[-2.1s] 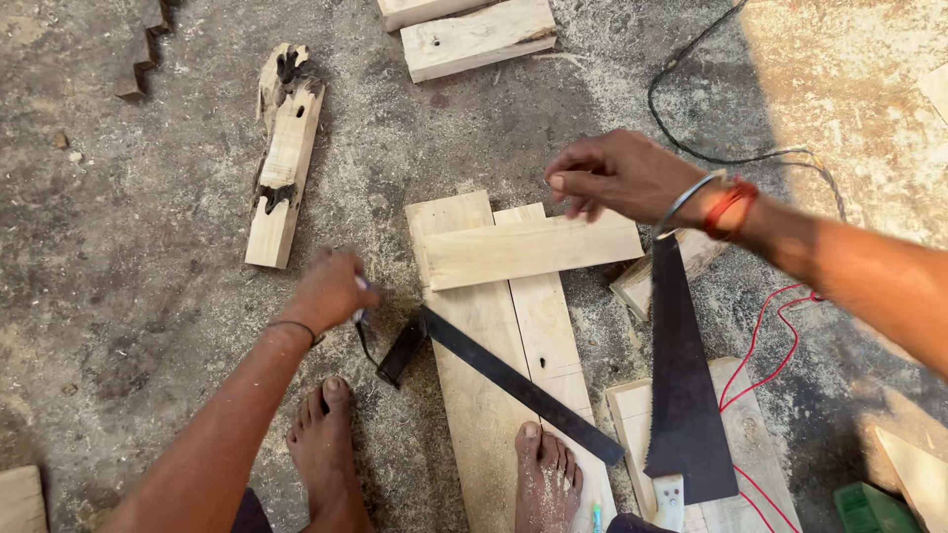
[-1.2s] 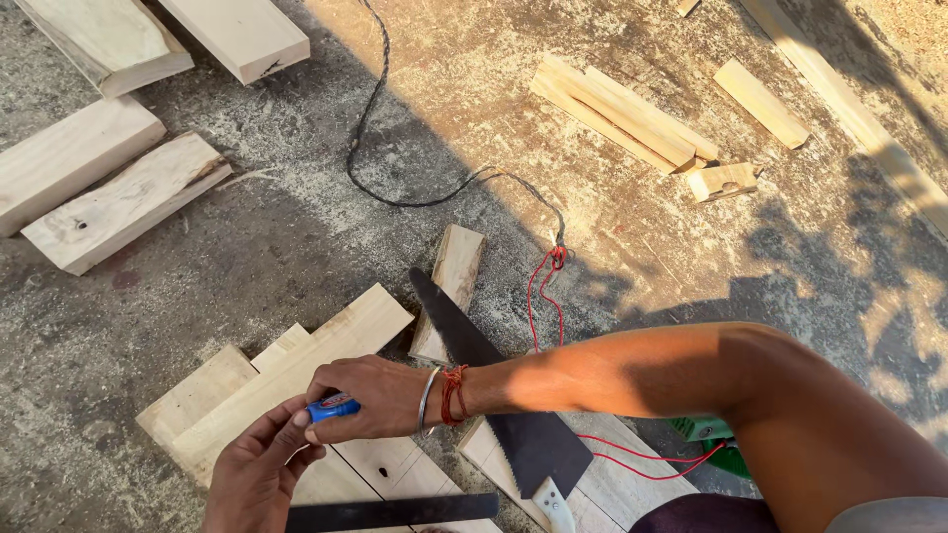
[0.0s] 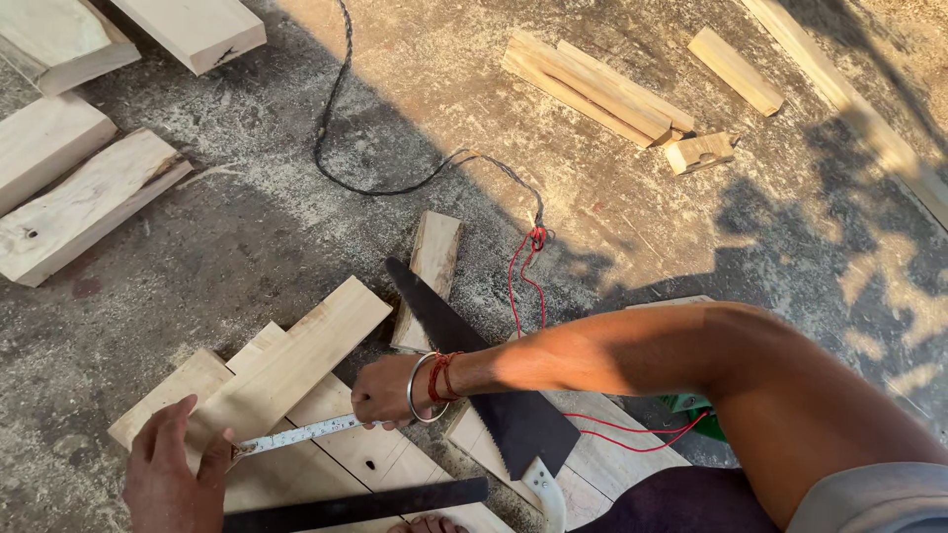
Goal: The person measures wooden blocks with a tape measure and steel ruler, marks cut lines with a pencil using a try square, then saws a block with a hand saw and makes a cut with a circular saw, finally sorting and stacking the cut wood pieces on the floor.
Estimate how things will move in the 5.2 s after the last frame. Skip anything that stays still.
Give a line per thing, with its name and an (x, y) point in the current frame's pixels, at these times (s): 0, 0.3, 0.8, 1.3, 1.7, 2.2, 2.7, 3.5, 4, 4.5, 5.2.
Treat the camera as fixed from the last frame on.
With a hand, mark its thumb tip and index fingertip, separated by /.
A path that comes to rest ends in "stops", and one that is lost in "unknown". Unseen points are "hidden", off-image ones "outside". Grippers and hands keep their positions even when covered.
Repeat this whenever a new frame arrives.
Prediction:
blue and white tape measure: (314, 431) (304, 403) (308, 395) (307, 397) (310, 398) (313, 379) (290, 352) (302, 347) (299, 356) stops
pale rectangular wooden block: (284, 370) (289, 366) (283, 370) (287, 375) (285, 375) (275, 382) (260, 385) (283, 365) stops
left hand: (228, 434)/(191, 402) (248, 452)/(199, 403) (257, 439)/(173, 399) (252, 449)/(177, 412) (251, 457)/(179, 418) (251, 461)/(142, 440) (140, 439)/(147, 442) (178, 447)/(173, 449) stops
right hand: (361, 418)/(377, 430) (357, 399)/(367, 411) (361, 396)/(368, 406) (359, 396)/(367, 408) (361, 396)/(369, 409) (364, 373)/(372, 387) (327, 325)/(339, 324) (380, 279)/(396, 273) (386, 288)/(395, 286) (384, 295)/(394, 295) (387, 296)/(405, 300)

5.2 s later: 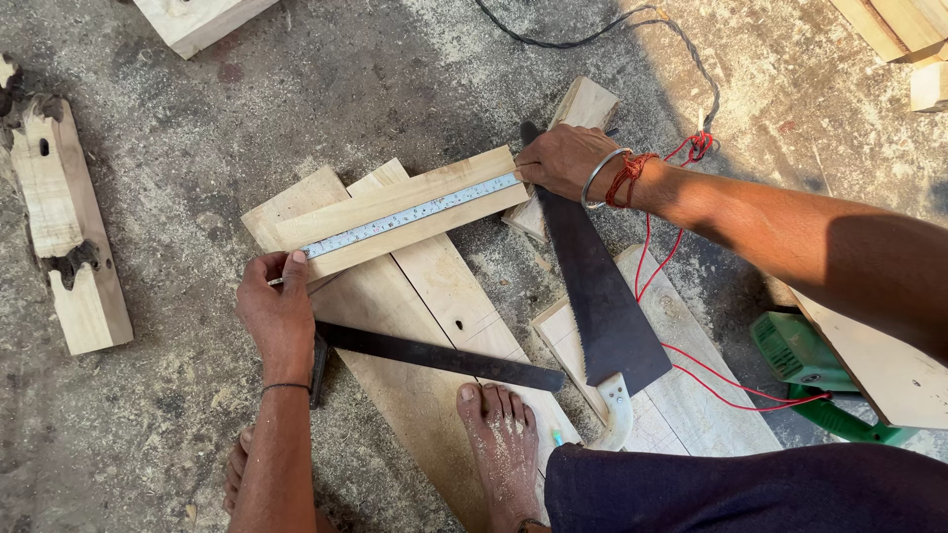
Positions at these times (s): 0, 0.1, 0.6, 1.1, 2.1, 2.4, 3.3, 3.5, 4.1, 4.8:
blue and white tape measure: (418, 212) (417, 213) (419, 214) (386, 153) (497, 334) (481, 345) (476, 333) (476, 333) (468, 319) (470, 326)
pale rectangular wooden block: (403, 213) (403, 213) (403, 213) (390, 178) (375, 134) stops
left hand: (299, 252)/(290, 261) (299, 254)/(290, 261) (299, 251)/(286, 257) (260, 192)/(247, 186) (418, 213)/(415, 228) (411, 224)/(413, 227) (400, 224)/(400, 225) (400, 226)/(399, 225) (397, 214)/(392, 215) (380, 193)/(370, 198)
right hand: (520, 169)/(536, 180) (519, 169)/(535, 180) (523, 172)/(539, 183) (493, 113)/(505, 126) (544, 413)/(543, 437) (531, 420)/(528, 444) (529, 399)/(529, 428) (532, 399)/(526, 426) (523, 388)/(517, 415) (522, 389)/(520, 421)

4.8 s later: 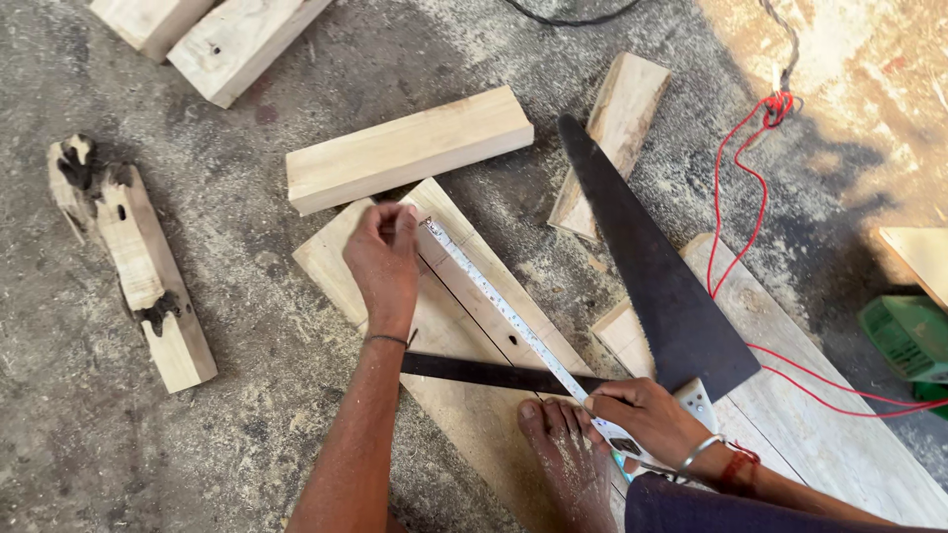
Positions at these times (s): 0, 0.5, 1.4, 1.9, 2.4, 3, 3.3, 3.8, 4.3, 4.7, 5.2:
blue and white tape measure: (526, 335) (558, 296) (449, 260) (461, 228) (447, 228) (425, 231) (424, 233) (442, 227) (447, 225) (473, 206) (454, 222)
pale rectangular wooden block: (410, 150) (410, 141) (425, 249) stops
left hand: (419, 211)/(411, 215) (419, 185)/(390, 104) (311, 290)/(306, 280) (348, 280)/(332, 273) (326, 280)/(314, 249) (492, 283)/(488, 222) (497, 276)/(509, 210) (506, 279)/(519, 216) (507, 289)/(507, 222) (484, 295)/(485, 233) (497, 284)/(504, 223)
right hand: (588, 400)/(589, 433) (603, 358)/(603, 393) (559, 249)/(584, 254) (568, 177)/(587, 178) (547, 178)/(570, 184) (538, 177)/(546, 172) (534, 183)/(549, 169) (542, 175)/(542, 147) (712, 156)/(697, 149) (863, 399)/(824, 411) (603, 503)/(605, 498)

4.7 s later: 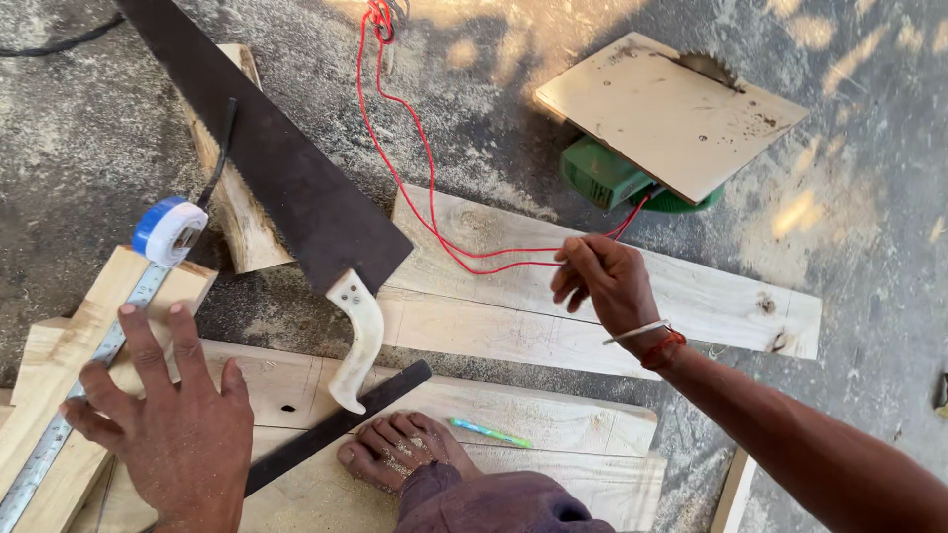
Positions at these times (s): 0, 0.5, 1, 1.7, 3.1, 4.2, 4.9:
blue and white tape measure: (133, 303) (111, 340) (110, 333) (77, 371) (83, 366) (168, 515) outside
hand saw with white handle: (296, 185) (296, 185) (296, 185) (296, 185) (296, 185) (296, 185) (271, 187)
green and blue pen: (490, 432) (490, 432) (468, 343) (111, 228) (109, 229) (162, 231) (210, 90)
left hand: (230, 373)/(175, 319) (240, 351)/(189, 295) (244, 340)/(196, 282) (236, 336)/(191, 272) (246, 329)/(192, 270) (199, 526)/(176, 500) (228, 354)/(196, 333)
right hand: (576, 243)/(563, 266) (477, 442)/(480, 434) (483, 353)/(500, 349) (112, 239)/(134, 240) (116, 251)/(139, 240) (156, 258)/(160, 232) (231, 205)/(218, 93)

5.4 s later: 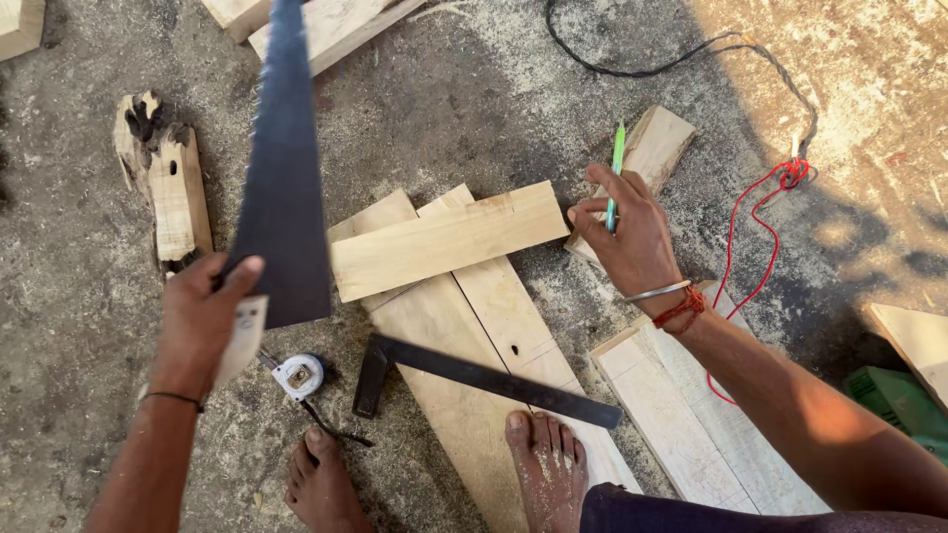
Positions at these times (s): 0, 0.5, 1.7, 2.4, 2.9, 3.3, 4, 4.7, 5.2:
hand saw with white handle: (279, 215) (264, 264) stops
green and blue pen: (615, 178) (585, 271) (661, 134) (540, 239) (561, 223) (580, 223) (547, 202) (559, 232) (662, 333)
black try square: (477, 376) (477, 376) (468, 161) (469, 176) (473, 169) (477, 174) (477, 170) (474, 164) (455, 162)
left hand: (257, 267)/(257, 283) (367, 281)/(345, 243) (435, 274)/(448, 216) (491, 304)/(502, 245) (495, 293)/(506, 229) (500, 293)/(507, 231) (500, 293)/(508, 230) (500, 291)/(508, 227) (489, 291)/(496, 231)
right hand: (569, 212)/(589, 161) (560, 292)/(561, 270) (608, 171)/(605, 166) (518, 280)/(518, 243) (542, 257)/(532, 235) (590, 233)/(579, 204) (525, 201)/(521, 188) (538, 233)/(531, 223) (645, 340)/(682, 372)

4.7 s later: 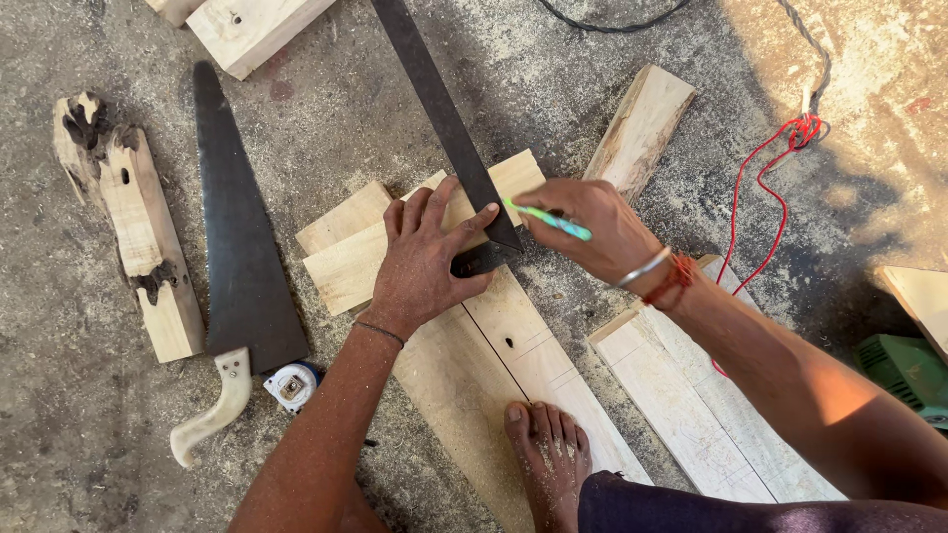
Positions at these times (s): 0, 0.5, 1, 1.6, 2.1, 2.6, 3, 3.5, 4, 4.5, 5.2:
green and blue pen: (548, 219) (663, 317) (677, 376) stops
black try square: (456, 142) (440, 145) (440, 140) (422, 132) (427, 131) (433, 128) (428, 123) (439, 134) stops
green circular saw with white base plate: (910, 358) (910, 358) (910, 358) outside outside (908, 239) (669, 189) (629, 206) (623, 203) (623, 201) (630, 208)
left hand: (491, 280)/(495, 213) (480, 282)/(482, 218) (473, 282)/(482, 216) (464, 270)/(468, 205) (467, 270)/(469, 201) (473, 269)/(474, 195) (477, 271)/(475, 192) (487, 270)/(480, 194) (479, 273)/(480, 194) (483, 278)/(481, 194) (480, 281)/(480, 199)
right hand: (526, 221)/(518, 209) (646, 323)/(685, 353) (666, 400)/(678, 378) (537, 436)/(525, 404) (542, 427)/(532, 396) (778, 256)/(752, 250) (732, 209)/(707, 210) (674, 222)/(658, 225) (659, 212)/(649, 222) (669, 202)/(659, 207) (676, 227)/(668, 228)

